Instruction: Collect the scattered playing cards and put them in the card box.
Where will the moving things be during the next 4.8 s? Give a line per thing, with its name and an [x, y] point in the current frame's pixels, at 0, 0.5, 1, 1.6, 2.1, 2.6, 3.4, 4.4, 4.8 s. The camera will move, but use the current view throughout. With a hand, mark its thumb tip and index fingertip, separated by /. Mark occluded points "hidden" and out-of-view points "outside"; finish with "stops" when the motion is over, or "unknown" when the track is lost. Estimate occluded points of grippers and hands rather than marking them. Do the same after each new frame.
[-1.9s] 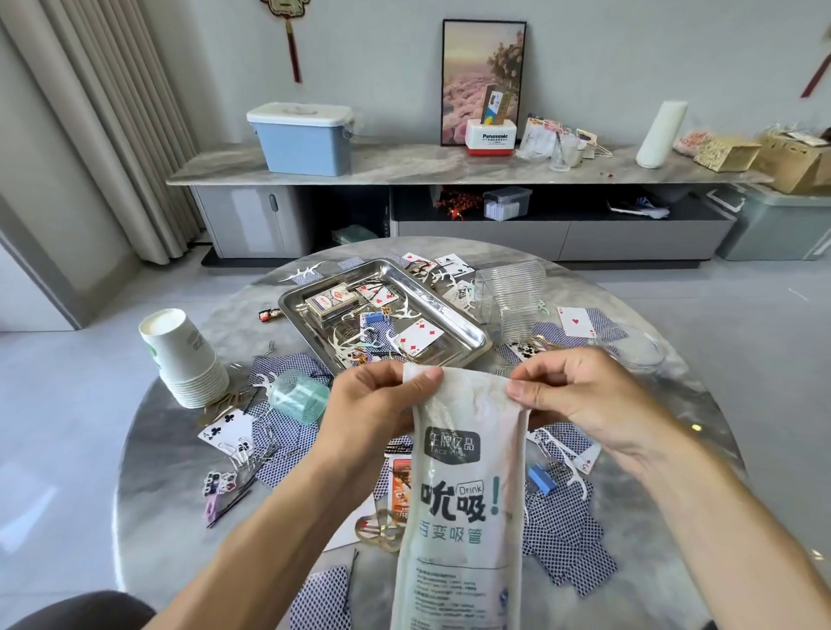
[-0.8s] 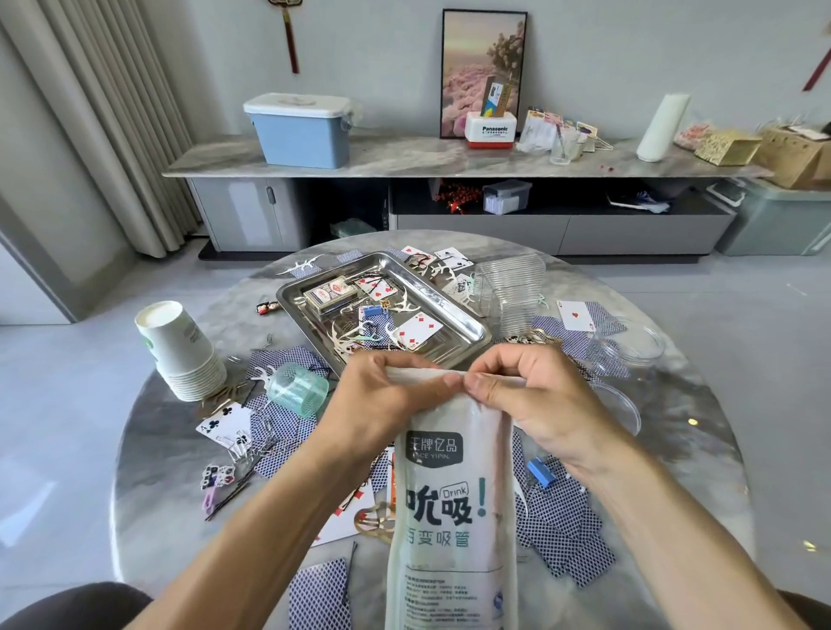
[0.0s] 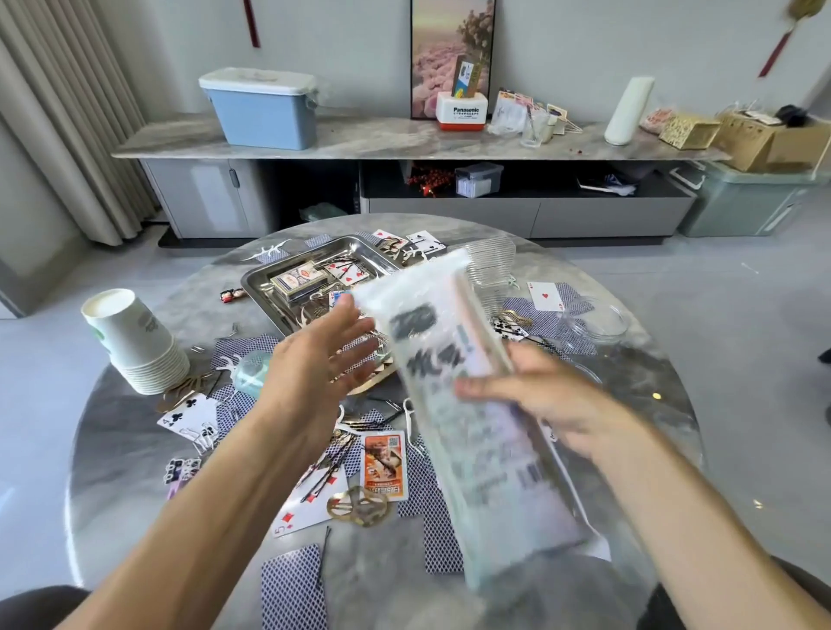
plastic bag of straws: [467, 416] [528, 350] [526, 359] stops
stack of blue-backed playing cards: [293, 591] [293, 591] [293, 591] [314, 619] [390, 603] [408, 588] [418, 600] [419, 591] [407, 613]
bunch of blue-backed playing cards: [528, 489] [528, 489] [528, 489] [528, 489] [528, 489] [528, 489] [526, 491] [529, 464] [410, 593]
left hand: [354, 305]/[369, 316] [331, 341]/[341, 338] [298, 551]/[286, 533] outside/[337, 586] [412, 629]/[414, 589] [428, 595]/[429, 561] [410, 570]/[417, 529] [429, 579]/[412, 523] [411, 587]/[403, 556]
right hand: [452, 404]/[457, 372] [541, 306]/[561, 297] [393, 512]/[394, 517] [420, 558]/[428, 520] [436, 554]/[451, 517] [476, 570]/[469, 506] [510, 491]/[565, 476] [537, 464]/[541, 431] [407, 598]/[398, 561]

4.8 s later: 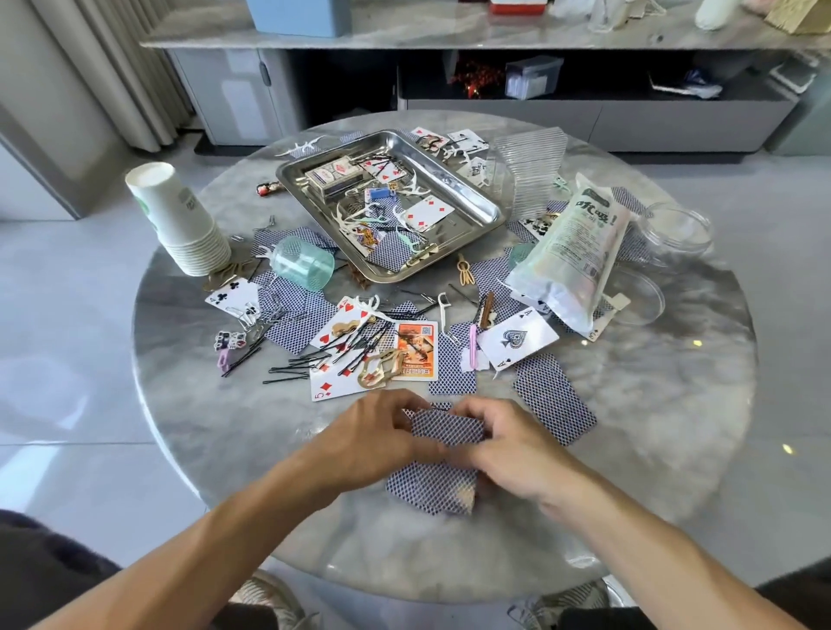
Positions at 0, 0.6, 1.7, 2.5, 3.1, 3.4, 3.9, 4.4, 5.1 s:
stack of blue-backed playing cards: [435, 465] [420, 462] [431, 464] [386, 405] [385, 376] [431, 389] [421, 388] [415, 392] [413, 387]
pair of blue-backed playing cards: [554, 400] [554, 400] [554, 400] [554, 400] [537, 380] [531, 372] [540, 397] [541, 389] [560, 385]
left hand: [440, 446]/[434, 420] [418, 458]/[417, 422] [448, 470]/[429, 414] [381, 399]/[392, 386] [418, 365]/[437, 366] [446, 368]/[466, 364] [437, 367]/[458, 359] [435, 374]/[453, 364] [453, 375]/[458, 368]
right hand: [436, 454]/[429, 424] [437, 443]/[427, 405] [430, 440]/[415, 409] [417, 480]/[431, 394] [447, 392]/[464, 338] [504, 377]/[534, 347] [516, 411]/[549, 380] [533, 400]/[557, 372] [533, 366]/[534, 372]

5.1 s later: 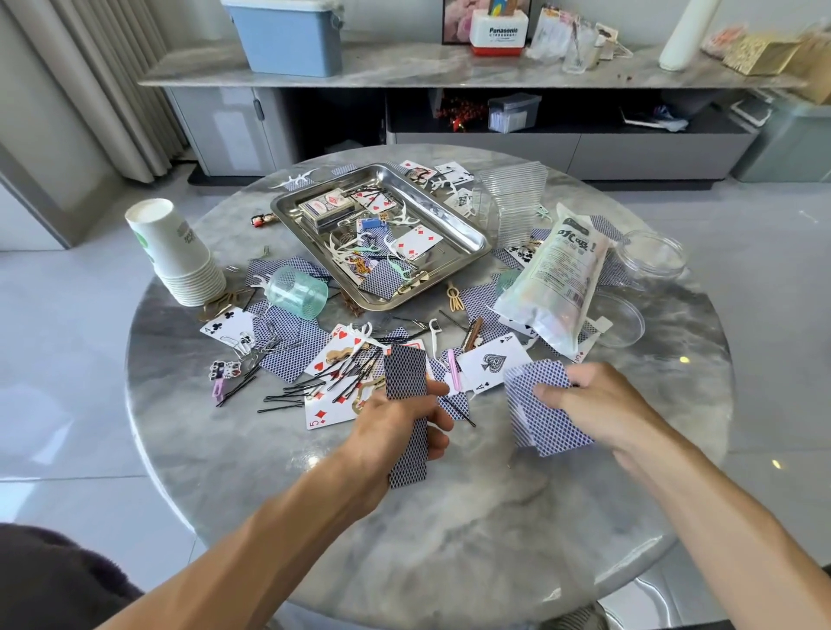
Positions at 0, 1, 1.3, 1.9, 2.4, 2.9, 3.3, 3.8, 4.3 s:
stack of blue-backed playing cards: [406, 413] [395, 400] [374, 379] [410, 397] [434, 407] [450, 425] [412, 419] [392, 393] [390, 373]
ace of spades card: [492, 364] [428, 397] hidden hidden hidden hidden hidden hidden hidden
blue-backed playing card: hidden hidden hidden [481, 357] [477, 383] [481, 395] [464, 418] [477, 365] [516, 327]
left hand: [445, 400]/[450, 393] [419, 358]/[437, 378] [389, 419]/[414, 395] [409, 420]/[424, 402] [423, 436]/[431, 423] [436, 448]/[445, 433] [427, 454]/[450, 428] [419, 409]/[423, 397] [421, 389]/[421, 381]
right hand: [522, 389]/[523, 395] [433, 412]/[433, 409] [449, 430]/[416, 400] [471, 424]/[472, 427] [459, 402]/[487, 379] [459, 417]/[494, 373] [454, 421]/[468, 380] [475, 356]/[500, 383] [518, 335]/[521, 340]

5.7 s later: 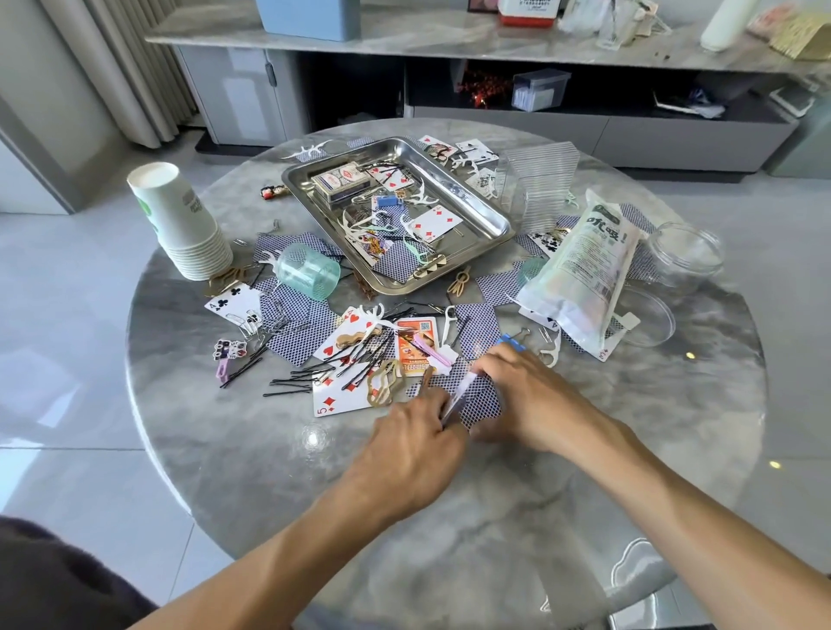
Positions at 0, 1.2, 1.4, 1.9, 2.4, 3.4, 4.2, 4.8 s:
stack of blue-backed playing cards: [457, 396] [464, 405] [440, 383] [443, 430] [451, 439] [390, 367] [322, 350] [148, 337]
few blue-backed playing cards: [475, 383] [481, 361] [474, 366] [484, 367] [482, 359] [437, 353] hidden hidden
blue-backed playing card: [299, 335] [299, 335] [299, 335] [299, 335] [299, 335] [299, 335] [299, 335] [278, 321]
left hand: [451, 421]/[448, 421] [445, 428]/[436, 415] [433, 406]/[434, 403] [459, 424]/[480, 406] [466, 437]/[493, 416] [444, 373]/[447, 370] [374, 319]/[383, 346] [195, 351]/[216, 329]
right hand: [465, 433]/[472, 373] [478, 388]/[508, 378] [468, 388]/[491, 360] [507, 399]/[520, 359] [477, 382]/[508, 365] [429, 380]/[423, 378] [402, 303]/[409, 312] [295, 329]/[286, 324]

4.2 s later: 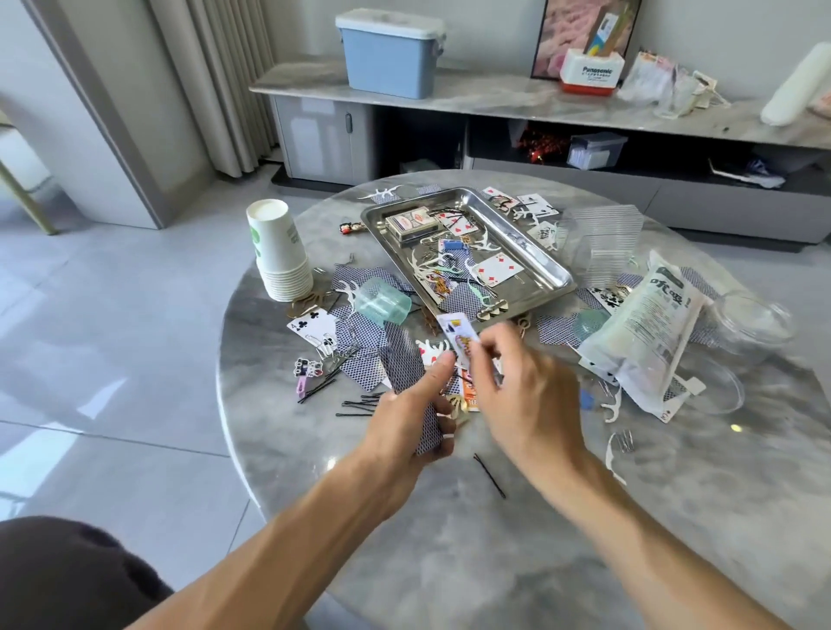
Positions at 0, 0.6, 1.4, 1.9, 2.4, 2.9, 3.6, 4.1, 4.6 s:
stack of blue-backed playing cards: [408, 381] [256, 351] [376, 363] [384, 370] [408, 346] [396, 364] [439, 379] [537, 456] [487, 396]
blue-backed playing card: [364, 364] [349, 346] [443, 414] [441, 412] [443, 370] hidden hidden hidden hidden
blue-backed playing card: hidden hidden hidden hidden [453, 438] [453, 424] [447, 346] hidden hidden
left hand: [460, 358]/[462, 383] [292, 368]/[310, 350] [393, 412]/[404, 409] [402, 402]/[412, 405] [455, 379]/[447, 384] [417, 404]/[425, 394] [473, 399]/[477, 397] [504, 473]/[513, 459] [479, 424]/[455, 413]
right hand: [483, 345]/[490, 354] [368, 357]/[358, 350] [463, 452]/[454, 442] [447, 452]/[430, 369] [448, 363]/[442, 346] [445, 457]/[459, 385] [457, 379]/[450, 369] [562, 421]/[555, 405] [514, 461]/[542, 447]

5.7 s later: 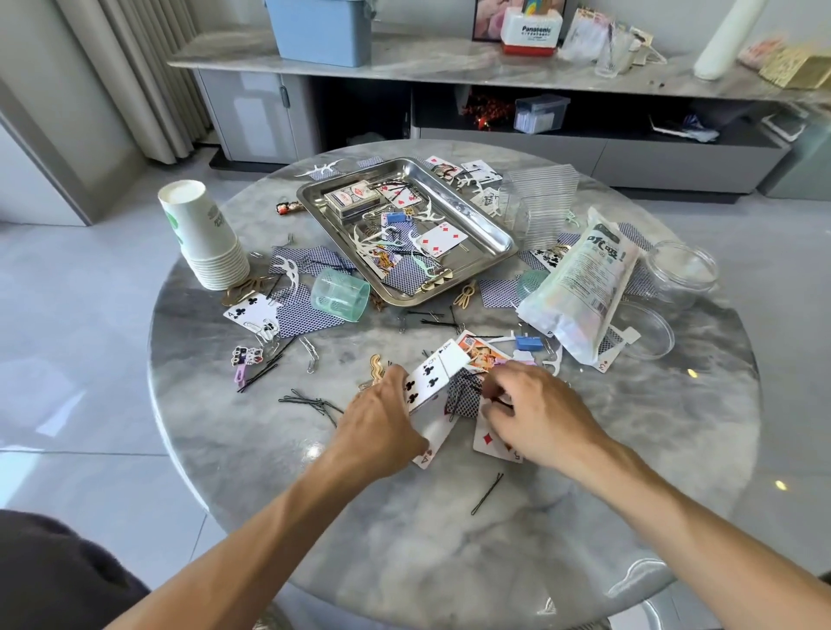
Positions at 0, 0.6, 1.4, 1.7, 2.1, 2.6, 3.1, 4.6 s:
stack of blue-backed playing cards: [434, 375] [433, 377] [407, 378] [412, 383] [421, 389] [426, 378] [375, 371] [398, 380]
five of diamonds card: [497, 431] [499, 425] [500, 417] [500, 422] [490, 424] [477, 387] [424, 394] hidden
hearts face card: [435, 439] [453, 403] hidden hidden hidden hidden hidden hidden
blue-backed playing card: [464, 395] [464, 395] [464, 395] [464, 395] [464, 395] hidden hidden [451, 439]
left hand: [424, 434]/[406, 390] [458, 447]/[474, 423] [422, 402]/[446, 390] [430, 411]/[451, 400] [443, 418]/[457, 408] [447, 421]/[453, 411] [411, 391]/[423, 390] [411, 395]/[427, 397]
right hand: [492, 401]/[494, 400] [435, 362]/[442, 388] [496, 464]/[497, 395] [495, 462]/[492, 391] [488, 466]/[478, 377] [467, 414]/[479, 359] [434, 428]/[436, 410] [439, 437]/[445, 403]

